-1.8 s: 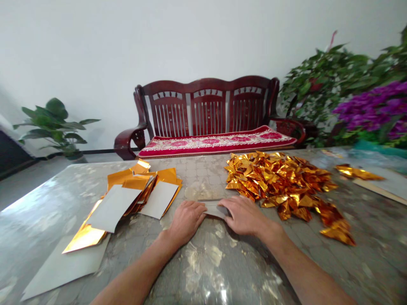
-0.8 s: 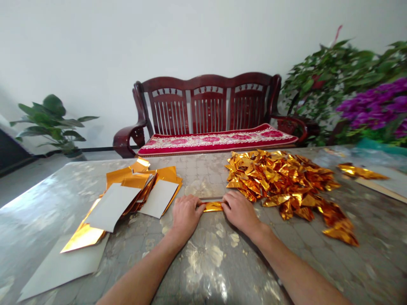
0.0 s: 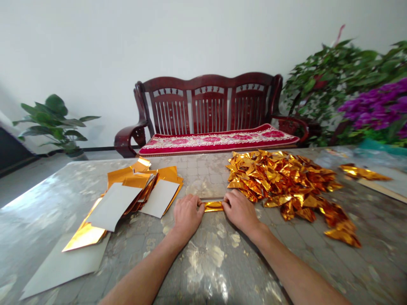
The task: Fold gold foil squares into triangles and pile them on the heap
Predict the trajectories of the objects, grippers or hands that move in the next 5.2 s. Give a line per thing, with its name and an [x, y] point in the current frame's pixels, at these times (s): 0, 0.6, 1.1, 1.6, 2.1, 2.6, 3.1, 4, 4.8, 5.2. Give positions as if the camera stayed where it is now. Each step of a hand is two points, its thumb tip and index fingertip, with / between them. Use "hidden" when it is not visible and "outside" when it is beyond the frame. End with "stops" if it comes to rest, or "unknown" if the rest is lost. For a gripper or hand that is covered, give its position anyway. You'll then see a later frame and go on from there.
left hand: [202, 204]/[200, 207] [201, 203]/[198, 203] [207, 211]/[209, 212] [208, 222]/[214, 210] [203, 219]/[206, 207] [213, 227]/[212, 218] [208, 215]/[208, 215] [205, 209]/[209, 209] [197, 209]/[206, 209] [203, 211]/[205, 210]
right hand: [226, 201]/[226, 204] [226, 201]/[227, 204] [223, 202]/[223, 205] [216, 205]/[222, 202] [222, 204]/[224, 202] [226, 198]/[227, 200] [216, 208]/[218, 211] [214, 209]/[213, 210] [212, 206]/[215, 210] [213, 206]/[215, 210]

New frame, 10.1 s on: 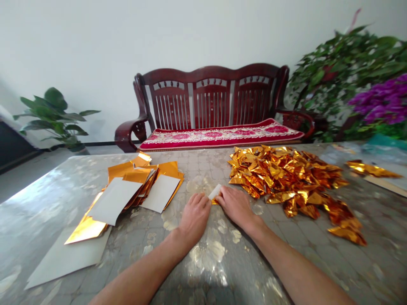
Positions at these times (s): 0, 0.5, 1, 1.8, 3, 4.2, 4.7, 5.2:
gold foil paper sheet: [214, 197] [215, 198] [217, 200] [219, 205] [220, 214] stops
left hand: [209, 208]/[212, 206] [211, 215]/[212, 217] [220, 215]/[220, 217] [226, 225]/[226, 224] [213, 215]/[215, 212] [211, 211]/[213, 211] [208, 211]/[213, 209] [226, 221]/[222, 211]
right hand: [218, 195]/[221, 196] [219, 195]/[222, 194] [222, 200]/[223, 203] [222, 198]/[223, 193] [219, 199]/[218, 200] [217, 200]/[218, 203] [215, 203]/[217, 203] [216, 199]/[218, 204]

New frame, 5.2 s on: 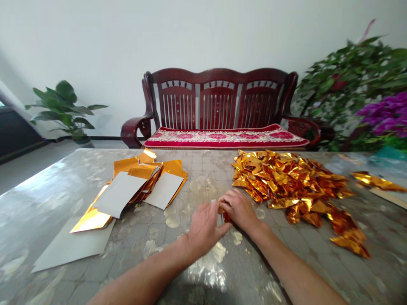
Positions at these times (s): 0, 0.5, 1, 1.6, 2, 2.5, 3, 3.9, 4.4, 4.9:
gold foil paper sheet: [223, 215] [222, 212] [221, 209] [221, 209] [219, 207] [219, 206] [218, 205] [218, 205] [218, 205] [215, 207]
left hand: [228, 222]/[224, 212] [224, 217]/[223, 216] [226, 224]/[225, 225] [223, 227]/[224, 227] [214, 220]/[214, 221] [216, 221]/[218, 220] [215, 222]/[218, 218] [214, 222]/[220, 214] [215, 223]/[219, 218] [211, 227]/[221, 213]
right hand: [218, 200]/[220, 205] [228, 204]/[219, 204] [226, 203]/[218, 205] [224, 206]/[221, 211] [224, 208]/[220, 209] [223, 207]/[223, 206] [221, 211]/[224, 205] [226, 199]/[225, 200] [227, 195]/[226, 196] [221, 206]/[220, 208]

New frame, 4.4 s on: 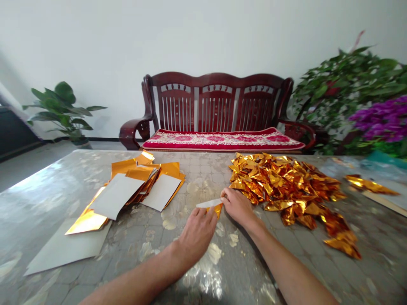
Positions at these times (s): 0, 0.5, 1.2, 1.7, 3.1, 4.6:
left hand: [211, 225]/[216, 219] [208, 229]/[217, 215] [208, 210]/[205, 199] [208, 211]/[201, 203] [206, 208]/[202, 206] [210, 212]/[204, 216]
right hand: [224, 197]/[223, 198] [218, 208]/[217, 210] [220, 205]/[215, 199] [213, 205]/[216, 201] [217, 206]/[215, 202] [223, 206]/[224, 211]

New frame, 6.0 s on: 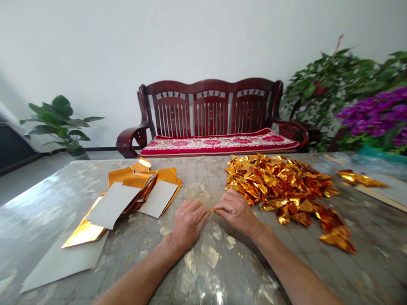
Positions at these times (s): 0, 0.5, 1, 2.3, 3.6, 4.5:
gold foil paper sheet: [212, 211] [213, 207] [210, 206] [211, 202] [212, 216] [205, 202]
left hand: [210, 211]/[207, 217] [205, 208]/[207, 214] [204, 205]/[203, 208] [207, 211]/[209, 214] [209, 206]/[206, 211] [196, 197]/[194, 202]
right hand: [214, 209]/[215, 212] [221, 200]/[216, 198] [215, 203]/[213, 206] [211, 200]/[212, 202] [212, 207]/[209, 213] [216, 200]/[213, 200]

